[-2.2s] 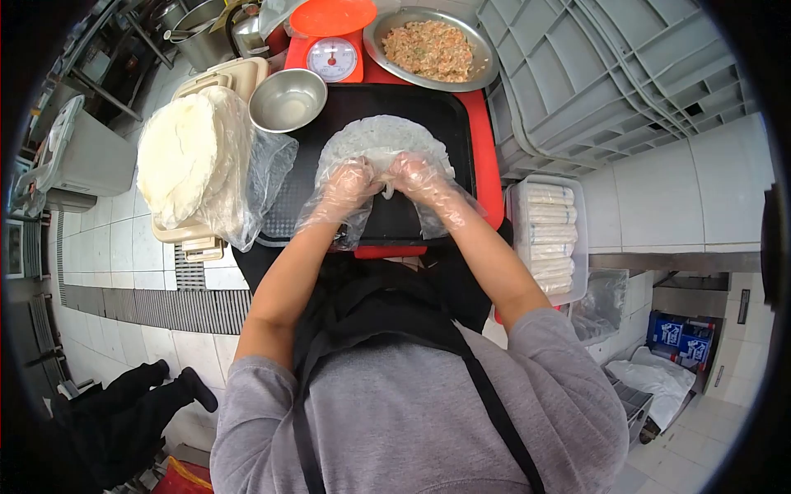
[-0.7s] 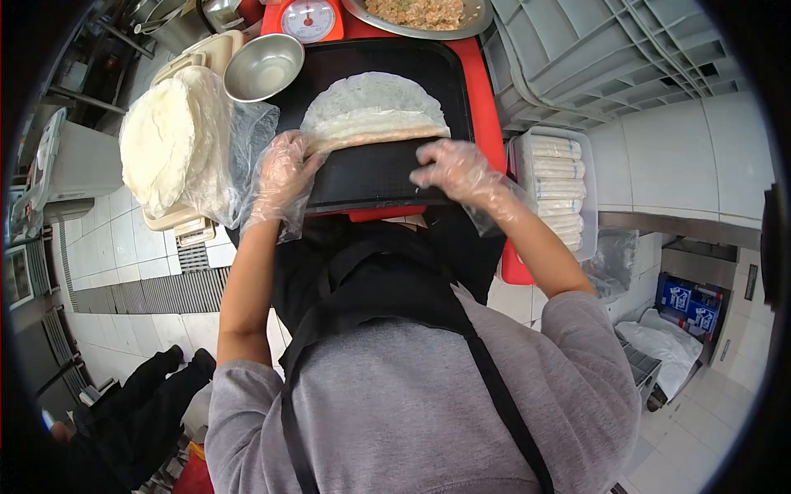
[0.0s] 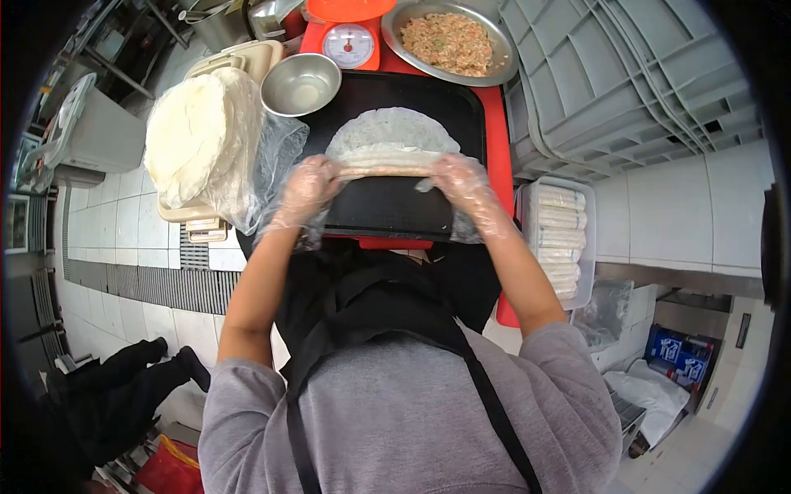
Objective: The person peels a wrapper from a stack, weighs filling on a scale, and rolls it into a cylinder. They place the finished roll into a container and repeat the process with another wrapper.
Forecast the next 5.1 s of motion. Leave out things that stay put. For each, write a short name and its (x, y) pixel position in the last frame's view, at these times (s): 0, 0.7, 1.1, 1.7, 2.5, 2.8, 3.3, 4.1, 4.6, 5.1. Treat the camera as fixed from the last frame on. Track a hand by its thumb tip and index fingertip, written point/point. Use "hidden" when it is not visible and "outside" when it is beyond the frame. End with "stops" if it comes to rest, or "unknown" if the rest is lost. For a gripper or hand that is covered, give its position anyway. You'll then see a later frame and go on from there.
spring roll (white wrapper with filling): (389, 162) (384, 149) (390, 158) (378, 183) (383, 179) (383, 177) (382, 174) (385, 169) stops
left hand: (340, 181)/(339, 168) (378, 178)/(383, 160) (379, 175)/(380, 159) (367, 218)/(368, 201) (364, 198)/(366, 183) (388, 192)/(393, 185) (371, 209)/(376, 188) (365, 182)/(367, 168) (374, 182)/(381, 165) (376, 174)/(382, 162)
right hand: (432, 176)/(435, 173) (395, 168)/(394, 160) (441, 176)/(437, 157) (396, 204)/(391, 194) (442, 197)/(437, 181) (422, 192)/(418, 183) (401, 183)/(401, 179) (402, 189)/(400, 176) (402, 173)/(398, 156) (422, 177)/(417, 161)

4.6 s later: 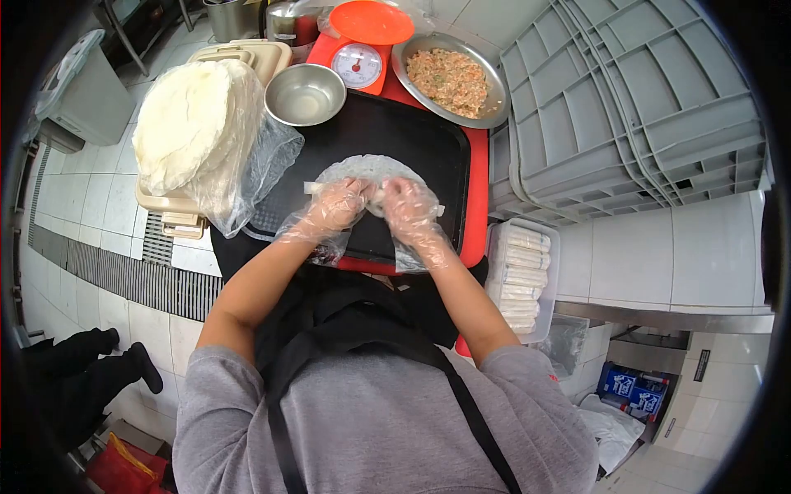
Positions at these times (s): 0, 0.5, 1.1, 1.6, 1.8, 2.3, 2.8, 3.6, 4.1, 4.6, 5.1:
spring roll (white wrapper with filling): (373, 190) (377, 192) (378, 184) (379, 186) (378, 187) (355, 206) (348, 206) (358, 209) (362, 208) (369, 211) (370, 206)
left hand: (362, 205)/(370, 189) (362, 197)/(371, 186) (365, 198)/(374, 182) (364, 192)/(371, 179) (362, 191)/(369, 180) (301, 210)/(303, 195) (329, 222)/(331, 204) (329, 225)/(330, 206) (331, 224)/(334, 204) (334, 217)/(339, 205) (351, 219)/(354, 207)
right hand: (389, 200)/(388, 183) (408, 207)/(407, 191) (392, 192)/(395, 184) (426, 205)/(424, 189) (391, 198)/(390, 186) (400, 216)/(401, 197) (289, 112)/(289, 105) (405, 240)/(369, 197) (372, 218)/(339, 177) (388, 220)/(383, 211) (384, 204)/(388, 204)

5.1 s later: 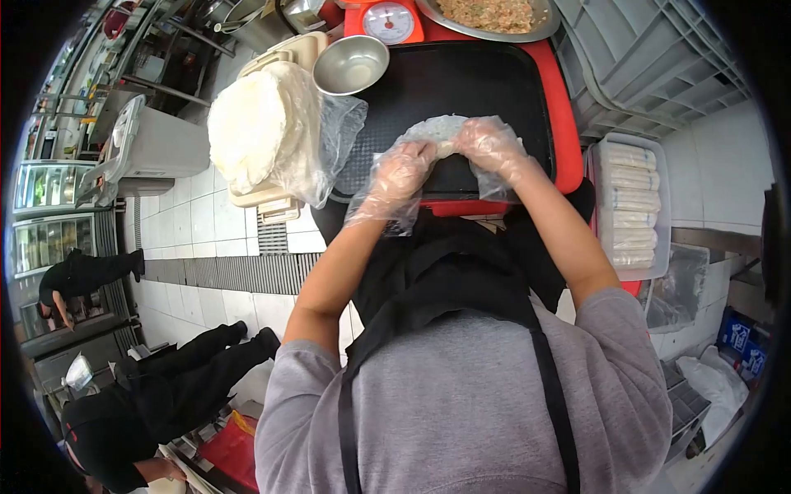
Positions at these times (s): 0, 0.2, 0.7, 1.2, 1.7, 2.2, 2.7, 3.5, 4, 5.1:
spring roll (white wrapper with filling): (446, 146) (446, 143) (446, 143) (444, 138) (442, 144) (443, 142) (442, 134) (445, 128) (456, 111) (424, 142)
left hand: (430, 163)/(430, 150) (429, 154)/(430, 143) (408, 157)/(412, 141) (428, 146)/(431, 138) (427, 157)/(432, 141) (432, 153)/(436, 139) (431, 144)/(434, 130) (499, 135)/(493, 111) (480, 104)/(464, 105) (483, 104)/(483, 83)
right hand: (460, 141)/(466, 140) (441, 151)/(437, 140) (461, 150)/(455, 143) (451, 148)/(447, 138) (451, 148)/(447, 135) (462, 140)/(465, 136) (456, 138)/(454, 130) (501, 131)/(502, 117) (487, 92)/(472, 60) (466, 75)/(440, 66)

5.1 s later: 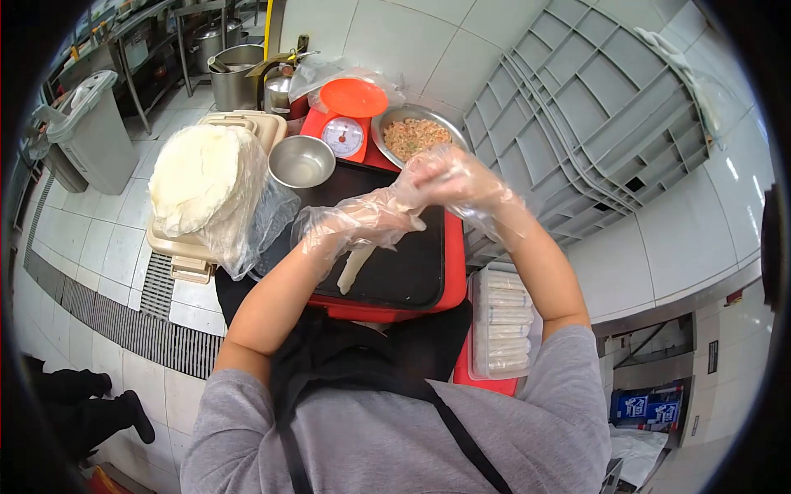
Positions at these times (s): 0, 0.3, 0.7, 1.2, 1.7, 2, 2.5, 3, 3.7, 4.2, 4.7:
spring roll (white wrapper with filling): (368, 242) (358, 247) (403, 202) (394, 201) (370, 226) (360, 211) (353, 223) (324, 186) (374, 226) (383, 240) (389, 237)
left hand: (413, 225)/(415, 210) (417, 233)/(409, 232) (420, 212)/(418, 197) (410, 206)/(413, 197) (390, 188)/(396, 176) (370, 173)/(383, 173) (357, 164)/(351, 177) (225, 137)/(238, 151) (390, 235)/(386, 225) (400, 262)/(411, 245) (415, 244)/(419, 237)
right hand: (420, 202)/(405, 192) (415, 214)/(406, 203) (414, 202)/(413, 200) (409, 207)/(410, 195) (385, 173)/(382, 146) (337, 226)/(342, 213) (325, 228)/(317, 225) (380, 205)/(374, 193) (384, 233)/(363, 202) (404, 246)/(387, 240) (401, 233)/(401, 230)

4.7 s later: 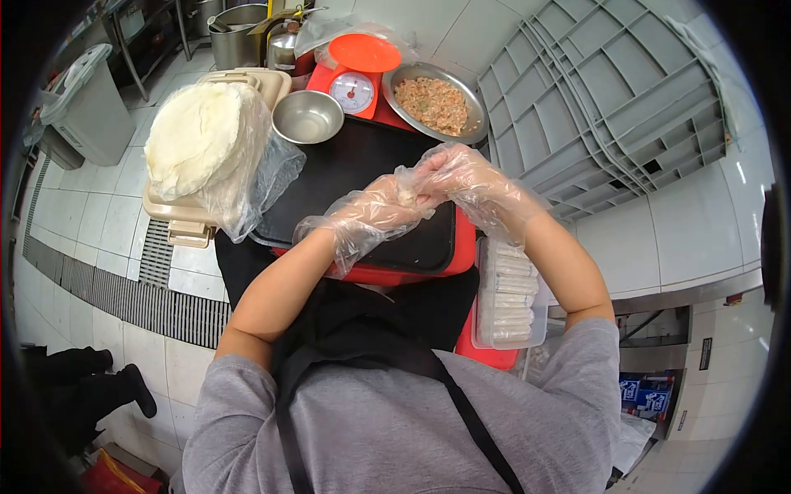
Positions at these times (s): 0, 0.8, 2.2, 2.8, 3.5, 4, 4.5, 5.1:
spring roll (white wrapper with filling): (405, 195) (376, 182) (381, 185) (377, 169) (350, 185) (357, 206) (359, 216) (365, 208)
left hand: (432, 204)/(435, 197) (410, 196)/(404, 187) (412, 198)/(413, 177) (409, 183)/(412, 165) (284, 132)/(288, 150) (360, 210)/(354, 181) (363, 200)/(360, 198) (334, 215)/(341, 203)
right hand: (420, 192)/(421, 188) (378, 164)/(365, 127) (400, 182)/(367, 152) (390, 170)/(362, 146) (383, 206)/(386, 188) (374, 125)/(359, 121) (348, 116)/(339, 114) (374, 197)/(371, 195)

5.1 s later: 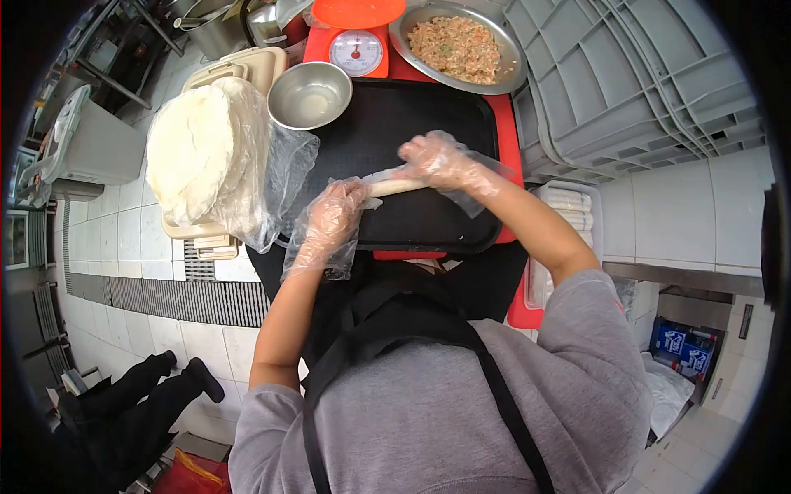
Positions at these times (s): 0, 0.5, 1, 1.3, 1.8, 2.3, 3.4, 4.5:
spring roll (white wrapper with filling): (395, 186) (391, 188) (397, 194) (402, 193) (384, 180) (390, 171) (415, 109) (415, 109)
left hand: (361, 204)/(365, 190) (356, 205)/(362, 186) (382, 211)/(388, 196) (382, 204)/(386, 189) (359, 198)/(358, 169) (368, 184)/(374, 159) (373, 169)/(371, 143) (374, 170)/(377, 148)
right hand: (403, 175)/(400, 170) (414, 184)/(405, 168) (416, 190)/(414, 173) (433, 199)/(430, 177) (424, 172)/(415, 166) (391, 191)/(383, 168) (420, 172)/(431, 142) (419, 161)/(429, 138)

